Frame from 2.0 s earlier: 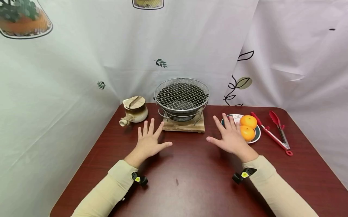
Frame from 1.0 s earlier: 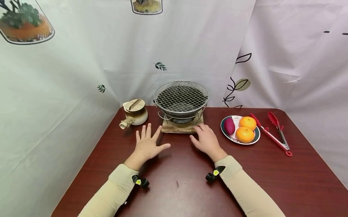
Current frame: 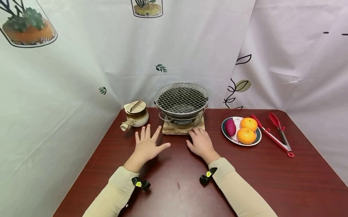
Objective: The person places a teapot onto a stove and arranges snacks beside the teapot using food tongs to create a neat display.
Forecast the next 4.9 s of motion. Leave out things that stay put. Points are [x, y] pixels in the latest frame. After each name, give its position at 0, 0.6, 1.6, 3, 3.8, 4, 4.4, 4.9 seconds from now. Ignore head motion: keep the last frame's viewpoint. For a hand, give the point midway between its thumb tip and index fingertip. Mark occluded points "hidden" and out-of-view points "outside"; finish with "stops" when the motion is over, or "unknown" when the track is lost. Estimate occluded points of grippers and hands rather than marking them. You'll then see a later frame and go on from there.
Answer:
brown and cream ceramic teapot: [137, 115] [137, 115] [137, 114] [137, 115] [137, 115] [138, 114] [138, 111] [137, 108]
left hand: [162, 135] [154, 126] [127, 119] [128, 121] [128, 121] [128, 120] [128, 117] [127, 115]

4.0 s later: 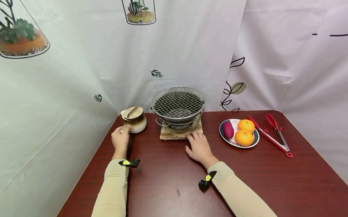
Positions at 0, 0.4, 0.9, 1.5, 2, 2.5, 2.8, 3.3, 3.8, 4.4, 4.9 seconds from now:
brown and cream ceramic teapot: [134, 121] [135, 117] [134, 114] [132, 112] [133, 109] [132, 106] [132, 105] [132, 102] [134, 99] [135, 95] [137, 92]
left hand: [125, 127] [125, 124] [123, 121] [122, 119] [122, 116] [121, 113] [121, 112] [121, 109] [122, 106] [124, 101] [126, 98]

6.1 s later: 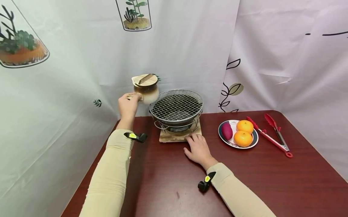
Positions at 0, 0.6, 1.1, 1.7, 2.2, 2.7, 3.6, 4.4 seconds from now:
brown and cream ceramic teapot: [147, 89] [156, 87] [163, 85] [170, 86] [174, 85] stops
left hand: [135, 94] [145, 92] [152, 90] [159, 90] [162, 89] [164, 90] [162, 90] [156, 88]

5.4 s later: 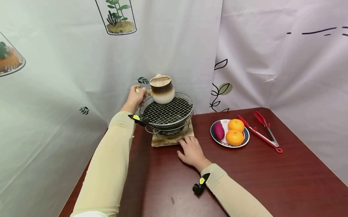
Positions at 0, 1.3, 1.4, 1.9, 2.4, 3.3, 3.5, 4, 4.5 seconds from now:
left hand: [138, 86] [137, 101] [138, 103] [141, 116] [150, 132] [166, 144] [167, 144] [171, 145] [173, 148]
right hand: [175, 147] [179, 146] [179, 146] [181, 147] stops

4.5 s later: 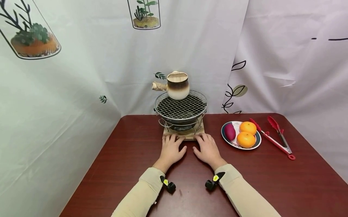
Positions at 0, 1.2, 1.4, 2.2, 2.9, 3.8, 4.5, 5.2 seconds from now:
right hand: [192, 143] [194, 141] [195, 140] [204, 141] [218, 142] [250, 135] [272, 131] [276, 133]

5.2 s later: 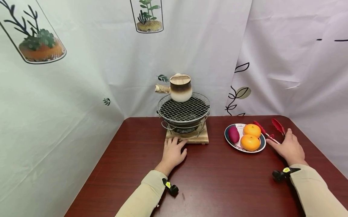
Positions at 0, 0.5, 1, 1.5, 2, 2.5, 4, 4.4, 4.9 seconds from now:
red and steel food tongs: [276, 136] [277, 136] [277, 136] [282, 134] [284, 132] [286, 133] [274, 149] [272, 150] [270, 152]
right hand: [281, 136] [281, 139] [283, 140] [288, 139] [291, 137] [294, 136] [282, 150] [280, 153] [277, 154]

